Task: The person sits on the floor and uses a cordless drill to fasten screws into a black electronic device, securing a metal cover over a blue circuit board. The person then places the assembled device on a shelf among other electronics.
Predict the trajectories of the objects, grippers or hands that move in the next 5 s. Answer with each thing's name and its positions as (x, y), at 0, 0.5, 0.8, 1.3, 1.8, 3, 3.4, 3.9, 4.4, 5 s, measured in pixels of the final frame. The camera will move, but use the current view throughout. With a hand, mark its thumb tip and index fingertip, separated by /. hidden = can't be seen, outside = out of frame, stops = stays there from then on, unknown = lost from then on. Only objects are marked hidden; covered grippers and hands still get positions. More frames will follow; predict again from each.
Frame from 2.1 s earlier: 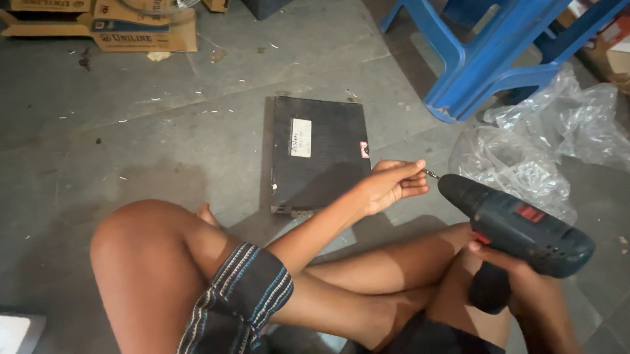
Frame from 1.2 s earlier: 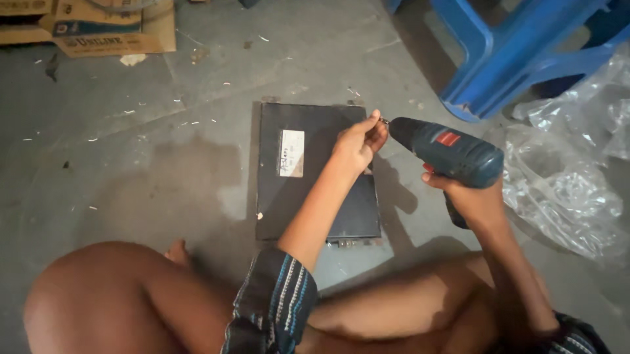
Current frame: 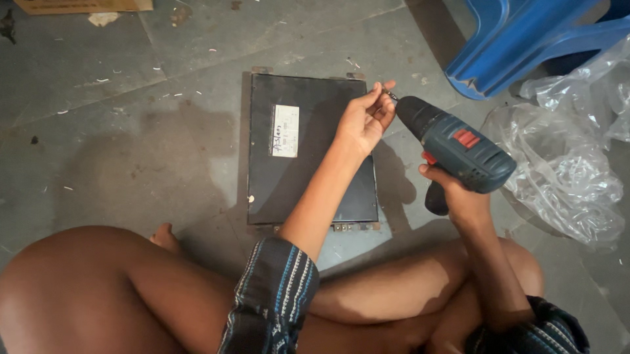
cordless drill: (458, 152) (449, 147) (442, 119) (432, 83) (434, 69) (438, 66) (440, 74) (447, 87) (462, 74) (452, 74)
small metal screw: (385, 91) (385, 97) (381, 96) (375, 92) (372, 92) (370, 91) (372, 93) (371, 88) stops
left hand: (378, 84)/(392, 84) (378, 91)/(390, 92) (380, 109)/(381, 92) (383, 107)/(382, 89) (385, 109)/(380, 87) (389, 112)/(382, 86) (385, 110)/(386, 90) (357, 88)/(356, 84) (367, 89)/(365, 88) (365, 88)/(367, 86)
right hand: (424, 170)/(432, 152) (421, 164)/(431, 147) (419, 149)/(430, 110) (419, 117)/(416, 72) (426, 110)/(413, 65) (432, 106)/(424, 57) (434, 118)/(426, 91) (430, 122)/(426, 83) (440, 111)/(439, 92) (434, 109)/(434, 92)

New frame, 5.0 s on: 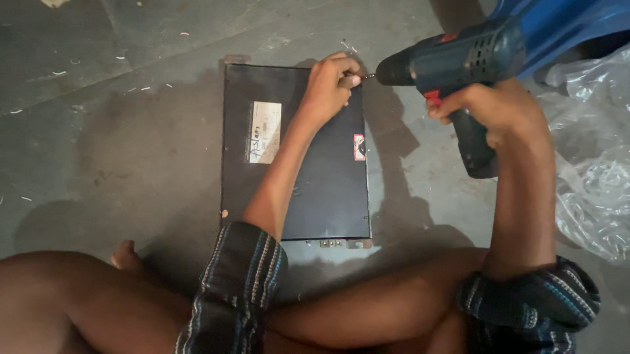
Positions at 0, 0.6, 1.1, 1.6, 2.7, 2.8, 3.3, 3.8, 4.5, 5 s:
cordless drill: (459, 67) (458, 67) (434, 41) (431, 35) (425, 27) (427, 27) (427, 31) (428, 33) (423, 28) (421, 27)
right hand: (435, 110)/(436, 88) (433, 111)/(432, 76) (427, 83)/(426, 68) (425, 77)/(424, 59) (422, 73)/(424, 65) (424, 76)/(426, 66) (420, 82)/(420, 70) (428, 85)/(434, 76) (431, 81)/(436, 69) (425, 71)/(429, 68)

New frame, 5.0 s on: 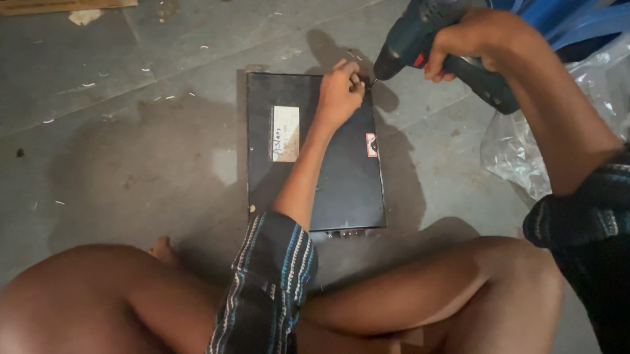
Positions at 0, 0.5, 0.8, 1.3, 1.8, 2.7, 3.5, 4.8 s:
cordless drill: (425, 35) (425, 32) (420, 29) (419, 26) (416, 42) (494, 143) (466, 144) (528, 141)
black electronic device with white label: (314, 151) (319, 154) (317, 152) (320, 151) (318, 151) (316, 151) (317, 160) (386, 152)
left hand: (359, 82)/(359, 77) (305, 97)/(292, 66) (307, 103)/(295, 73) (306, 102)/(294, 71) (308, 102)/(296, 71) (268, 92)/(257, 76) (236, 86)/(257, 82) (303, 166)/(301, 157)
right hand: (430, 73)/(433, 71) (425, 78)/(425, 73) (420, 74)/(423, 73) (423, 74)/(426, 72) (426, 90)/(433, 75) (464, 158)/(469, 143) (442, 160)/(446, 142) (497, 155)/(506, 138)

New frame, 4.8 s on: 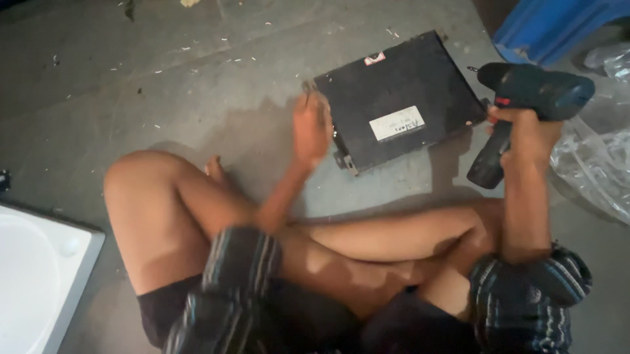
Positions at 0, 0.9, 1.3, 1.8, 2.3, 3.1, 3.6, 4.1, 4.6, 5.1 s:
cordless drill: (530, 96) (448, 181) (461, 181) (457, 183) (455, 182) (454, 185) (455, 183) (449, 162) (429, 152) (431, 143)
left hand: (324, 109)/(323, 101) (369, 153)/(373, 149) (374, 150)/(380, 151) (377, 152)/(383, 155) (379, 153)/(384, 156) (374, 158)/(383, 156) (375, 158)/(380, 156) (374, 162)/(376, 156) (371, 167)/(375, 161) (370, 165)/(373, 158)
right hand: (497, 109)/(509, 95) (428, 213)/(436, 179) (434, 209)/(444, 181) (431, 213)/(440, 182) (430, 212)/(439, 188) (430, 215)/(438, 187) (430, 213)/(437, 188) (427, 196)/(435, 146) (417, 185)/(416, 146) (431, 181)/(434, 166)

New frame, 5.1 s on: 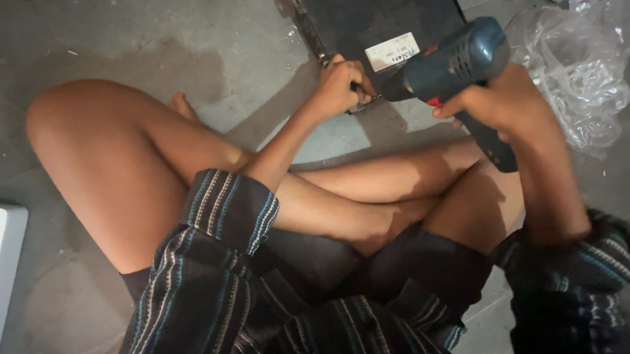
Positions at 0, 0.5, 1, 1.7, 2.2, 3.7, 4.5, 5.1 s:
cordless drill: (453, 71) (462, 48) (454, 37) (453, 45) (457, 48) (457, 46) (450, 43) (448, 40)
left hand: (366, 102)/(370, 94) (458, 23)/(457, 2) (466, 42)/outside (464, 55)/(466, 4) (472, 61)/(476, 14) (472, 57)/(472, 6) (463, 46)/(459, 3) (461, 42)/outside
right hand: (452, 113)/(451, 97) (438, 97)/(434, 85) (444, 97)/(442, 86) (445, 106)/(452, 97) (441, 108)/(450, 101) (448, 109)/(453, 90) (445, 104)/(445, 87) (445, 101)/(450, 91)

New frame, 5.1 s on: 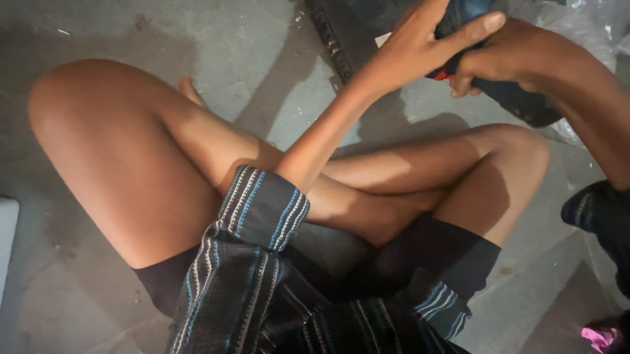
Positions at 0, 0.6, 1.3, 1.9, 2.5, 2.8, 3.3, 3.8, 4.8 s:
cordless drill: (469, 29) (473, 34) (476, 40) (460, 45) (459, 45) (459, 47) (458, 47) (461, 52) (447, 40)
left hand: (489, 31)/outside (498, 33)/outside (492, 49)/(490, 8) (356, 77)/(350, 96) (355, 74)/(358, 98) (354, 74)/(357, 96) (356, 74)/(361, 98) (354, 73)/(357, 97) (350, 70)/(358, 101)
right hand: (460, 92)/(464, 83) (456, 96)/(449, 81) (455, 99)/(459, 88) (452, 98)/(447, 83) (458, 95)/(457, 82) (454, 97)/(449, 79) (460, 97)/(454, 76) (473, 103)/(456, 75) (455, 89)/(454, 77)

